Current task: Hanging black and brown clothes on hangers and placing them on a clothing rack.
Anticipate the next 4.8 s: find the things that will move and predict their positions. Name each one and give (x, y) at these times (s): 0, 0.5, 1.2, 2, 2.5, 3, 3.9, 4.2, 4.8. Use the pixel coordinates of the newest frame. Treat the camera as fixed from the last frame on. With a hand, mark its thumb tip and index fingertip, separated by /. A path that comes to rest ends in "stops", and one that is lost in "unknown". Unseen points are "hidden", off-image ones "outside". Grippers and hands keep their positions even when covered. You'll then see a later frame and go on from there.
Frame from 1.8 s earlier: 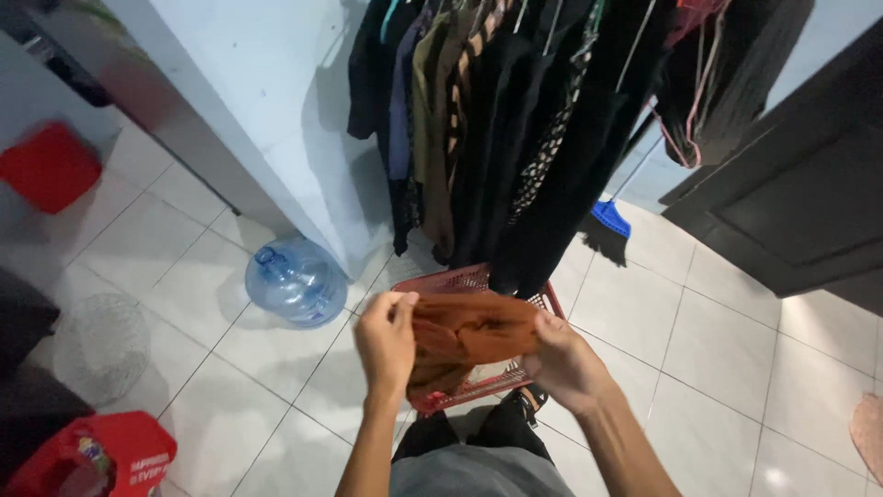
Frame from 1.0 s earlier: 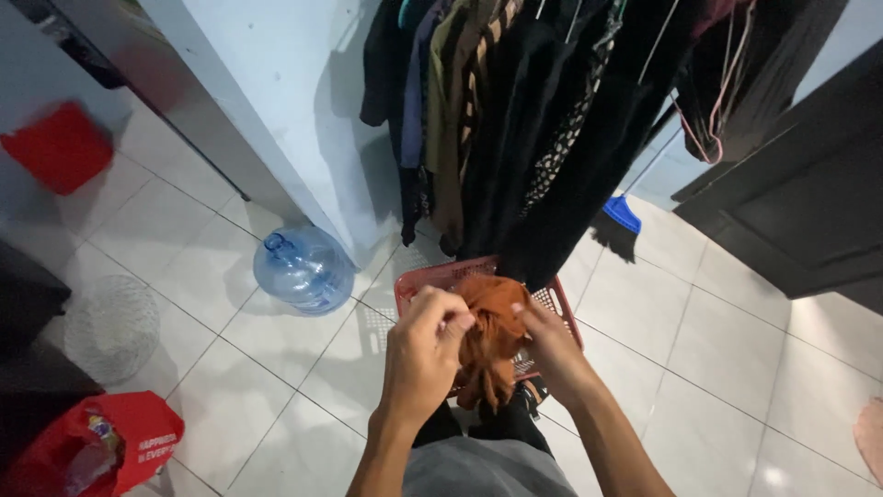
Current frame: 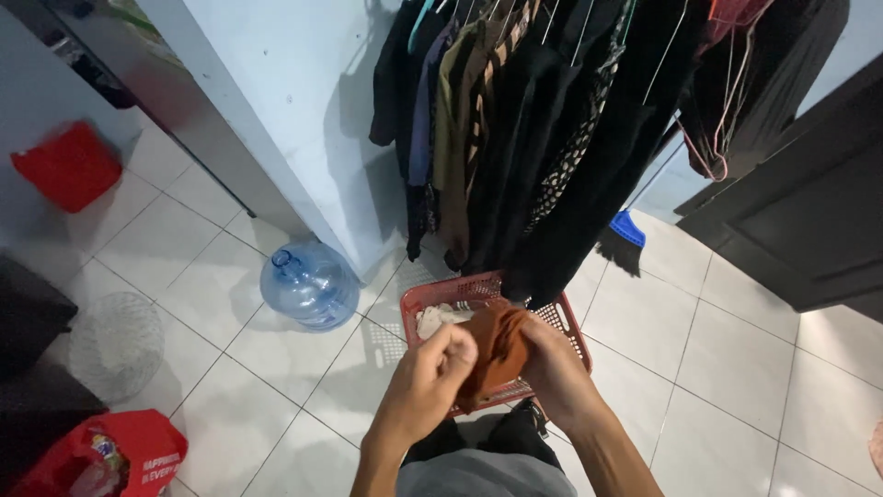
rust-brown garment: (497, 352) (489, 358) (509, 358) (500, 362) (525, 362) (526, 370) (480, 336) (512, 316) (503, 263)
left hand: (475, 350)/(472, 365) (462, 324)/(461, 344) (498, 346)/(483, 356) (476, 317)/(476, 325) (501, 347)/(498, 336) (492, 344)/(502, 336) (409, 334)/(413, 295) (500, 326)/(500, 329) (490, 223)/(486, 233)
right hand: (515, 321)/(494, 325) (524, 371)/(506, 343) (529, 332)/(518, 339) (516, 362)/(502, 336) (541, 352)/(518, 326) (559, 393)/(522, 362) (497, 309)/(493, 298) (538, 260)/(529, 254) (534, 309)/(523, 285)

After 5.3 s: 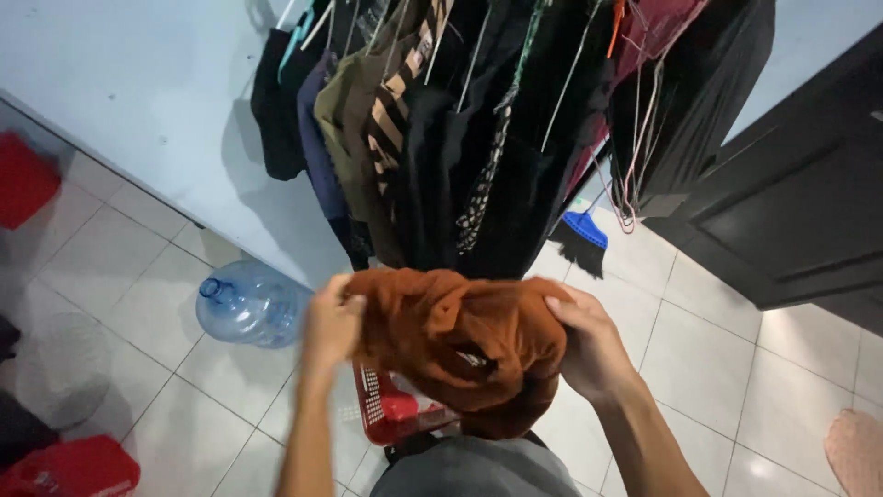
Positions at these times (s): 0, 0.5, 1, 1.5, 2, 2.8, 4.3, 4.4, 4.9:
rust-brown garment: (462, 342) (568, 302) (523, 313) (417, 353) (448, 344) (376, 404) (402, 428) (391, 427) (425, 443)
left hand: (358, 302)/(364, 290) (557, 338)/(550, 327) (538, 291)/(533, 274) (359, 304)/(335, 282) (422, 361)/(428, 349) (364, 361)/(376, 352) (374, 384)/(377, 388) (346, 369)/(352, 372) (413, 458)/(413, 435)
right hand: (546, 303)/(518, 294) (613, 260)/(584, 247) (530, 333)/(532, 309) (455, 313)/(438, 325) (477, 313)/(467, 301) (424, 367)/(415, 366) (447, 389)/(437, 388) (452, 388)/(435, 388) (447, 394)/(435, 392)

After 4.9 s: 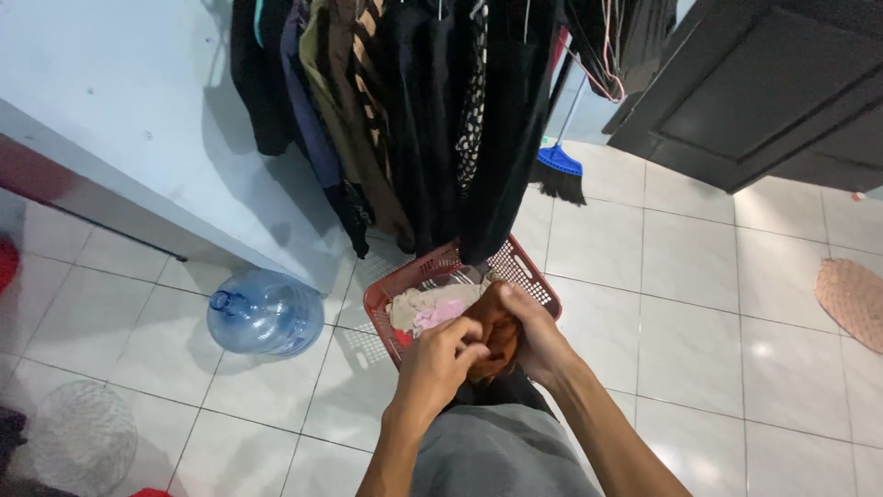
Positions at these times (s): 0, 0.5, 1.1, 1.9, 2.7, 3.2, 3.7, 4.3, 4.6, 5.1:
rust-brown garment: (494, 335) (470, 336) (447, 332) (476, 304) (406, 294) (477, 301) (468, 296) (445, 303) (460, 297) (447, 293)
left hand: (488, 349)/(481, 332) (443, 299)/(446, 298) (399, 286)/(406, 286) (455, 273)/(461, 277) (302, 226)/(309, 225) (453, 321)/(460, 267) (448, 283)/(448, 224) (397, 293)/(405, 251) (416, 291)/(432, 262) (410, 285)/(413, 258)
right hand: (502, 285)/(488, 293) (484, 309)/(489, 292) (471, 343)/(452, 327) (490, 287)/(476, 266) (460, 309)/(456, 303) (473, 295)/(458, 282) (468, 321)/(466, 284) (493, 266)/(487, 261) (506, 248)/(496, 247) (458, 325)/(468, 281)

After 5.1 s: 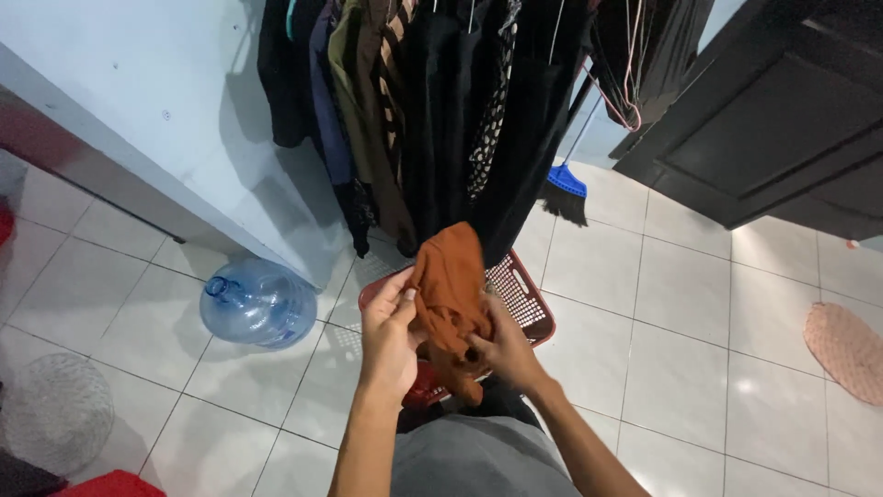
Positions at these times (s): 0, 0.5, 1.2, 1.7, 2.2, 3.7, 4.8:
rust-brown garment: (450, 301) (454, 345) (466, 316) (522, 330) (643, 284) (614, 235) (560, 300)
pink wire hanger: (629, 66) (629, 66) (629, 66) (629, 66) (629, 66) (609, 44) (499, 288)
left hand: (415, 290)/(420, 264) (424, 347)/(403, 278) (405, 293)/(404, 282) (483, 326)/(483, 301) (607, 113)/(594, 83) (601, 142)/(604, 152) (456, 359)/(471, 373)
right hand: (457, 334)/(470, 291) (471, 309)/(461, 299) (553, 284)/(529, 272) (587, 300)/(550, 289) (669, 262)/(654, 252) (629, 209)/(611, 205) (584, 250)/(558, 239)

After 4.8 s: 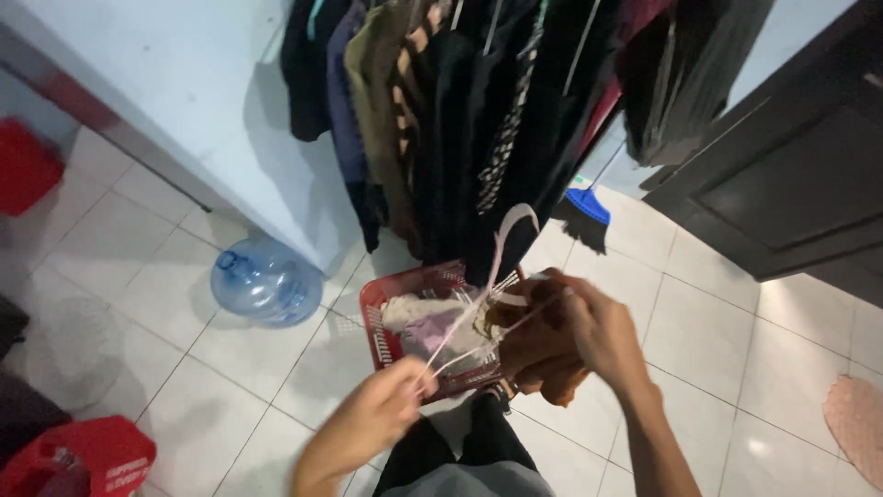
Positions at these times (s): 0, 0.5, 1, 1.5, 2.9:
rust-brown garment: (541, 338) (481, 376) (466, 397) (439, 349) (532, 380)
pink wire hanger: (476, 318) (458, 303) (421, 309) (425, 312) (558, 309)
left hand: (421, 382)/(433, 399) (487, 352)/(486, 351) (457, 354)/(463, 346) (486, 371)/(487, 361) (508, 285)/(506, 269)
right hand: (572, 292)/(549, 275) (515, 384)/(507, 384) (494, 397)/(497, 388) (512, 403)/(507, 371) (584, 407)/(605, 441)

